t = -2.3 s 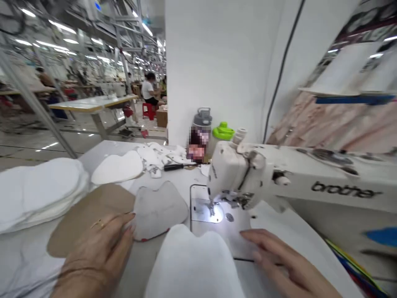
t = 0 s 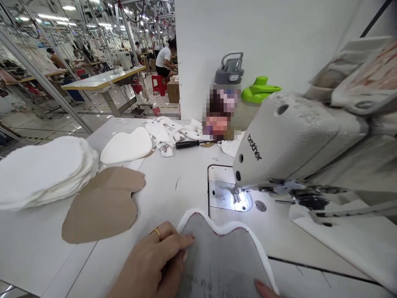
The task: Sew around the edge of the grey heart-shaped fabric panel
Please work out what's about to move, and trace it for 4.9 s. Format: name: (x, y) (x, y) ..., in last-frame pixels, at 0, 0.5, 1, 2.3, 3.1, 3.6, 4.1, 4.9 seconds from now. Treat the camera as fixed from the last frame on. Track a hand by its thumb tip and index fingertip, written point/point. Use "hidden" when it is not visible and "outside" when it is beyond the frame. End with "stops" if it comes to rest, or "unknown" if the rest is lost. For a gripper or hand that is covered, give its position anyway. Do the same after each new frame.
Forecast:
grey heart-shaped panel: (218, 267) (218, 266) (218, 244) (208, 196) (209, 189) (207, 183) (201, 194) (203, 209)
white heart-shaped fabric piece: (220, 265) (219, 265) (216, 243) (207, 198) (207, 191) (205, 185) (199, 196) (201, 211)
left hand: (176, 250)/(195, 242) (178, 253)/(194, 243) (211, 259)/(222, 255) (230, 210)/(231, 186) (227, 203)/(231, 196) (222, 203)/(237, 206) (224, 204)/(235, 204) (231, 227)/(231, 201)

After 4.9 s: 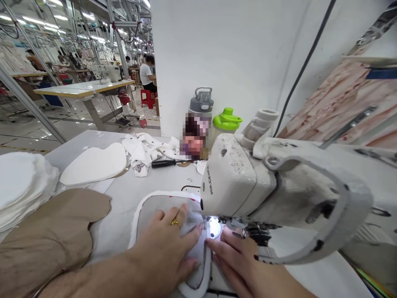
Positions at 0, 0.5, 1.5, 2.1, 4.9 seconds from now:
grey heart-shaped panel: (170, 240) (174, 223) (167, 226) (167, 221) (174, 248)
white heart-shaped fabric piece: (169, 241) (173, 224) (166, 227) (167, 222) (174, 248)
left hand: (198, 259)/(201, 228) (196, 245)/(203, 245) (193, 231)/(202, 225) (184, 226)/(201, 224) (201, 248)/(203, 223)
right hand: (223, 249)/(208, 240) (225, 254)/(208, 249) (226, 245)/(214, 236) (226, 244)/(212, 234) unknown

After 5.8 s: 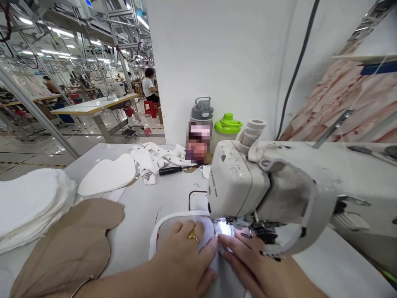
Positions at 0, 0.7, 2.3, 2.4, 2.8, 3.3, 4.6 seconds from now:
grey heart-shaped panel: (192, 258) (197, 253) (197, 239) (196, 237) (196, 233) (189, 225) (190, 207)
white heart-shaped fabric piece: (192, 258) (197, 253) (197, 240) (196, 238) (196, 234) (189, 227) (190, 209)
left hand: (216, 273)/(217, 239) (225, 282)/(213, 228) (214, 277)/(220, 245) (212, 285)/(221, 244) (205, 277)/(224, 247) (199, 270)/(218, 240) (189, 233)/(212, 232)
right hand: (236, 250)/(221, 240) (243, 244)/(225, 241) unknown

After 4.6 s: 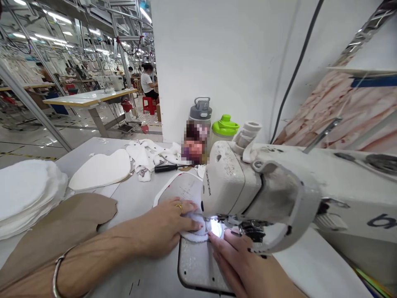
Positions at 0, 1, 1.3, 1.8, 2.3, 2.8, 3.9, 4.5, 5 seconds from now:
grey heart-shaped panel: (183, 205) (174, 212) (171, 218) (170, 226) (168, 245) (170, 255) (174, 231) (173, 222) (172, 221)
white heart-shaped fabric piece: (183, 207) (174, 213) (171, 219) (170, 227) (168, 246) (170, 256) (174, 232) (173, 223) (172, 222)
left hand: (180, 231)/(203, 230) (184, 243)/(201, 227) (195, 250)/(203, 230) (201, 252)/(202, 229) (192, 250)/(201, 233) (203, 257)/(203, 228) (195, 258)/(203, 230) (200, 239)/(207, 233) (199, 233)/(202, 230)
right hand: (223, 250)/(209, 238) (222, 249)/(205, 239) (219, 245)/(208, 241) (223, 246)/(211, 235) (222, 250)/(211, 245) (223, 254)/(215, 252) (223, 259)/(213, 255) (224, 250)/(211, 236) (221, 250)/(207, 240)

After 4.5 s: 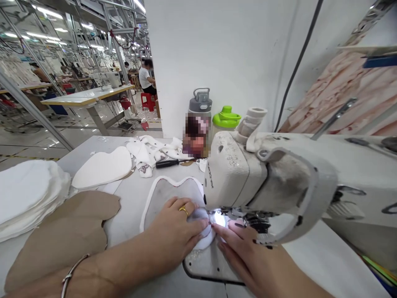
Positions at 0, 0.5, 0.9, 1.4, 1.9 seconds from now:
grey heart-shaped panel: (176, 215) (175, 215) (174, 219) (173, 236) (173, 240)
white heart-shaped fabric piece: (176, 216) (175, 216) (174, 220) (173, 236) (173, 241)
left hand: (204, 231)/(210, 224) (203, 224)/(206, 222) (194, 227)/(206, 217) (203, 240)/(206, 219) (201, 252)/(208, 229)
right hand: (228, 240)/(214, 227) (226, 241)/(210, 232) (226, 239)/(214, 225) (227, 244)/(214, 234) (228, 250)/(211, 241)

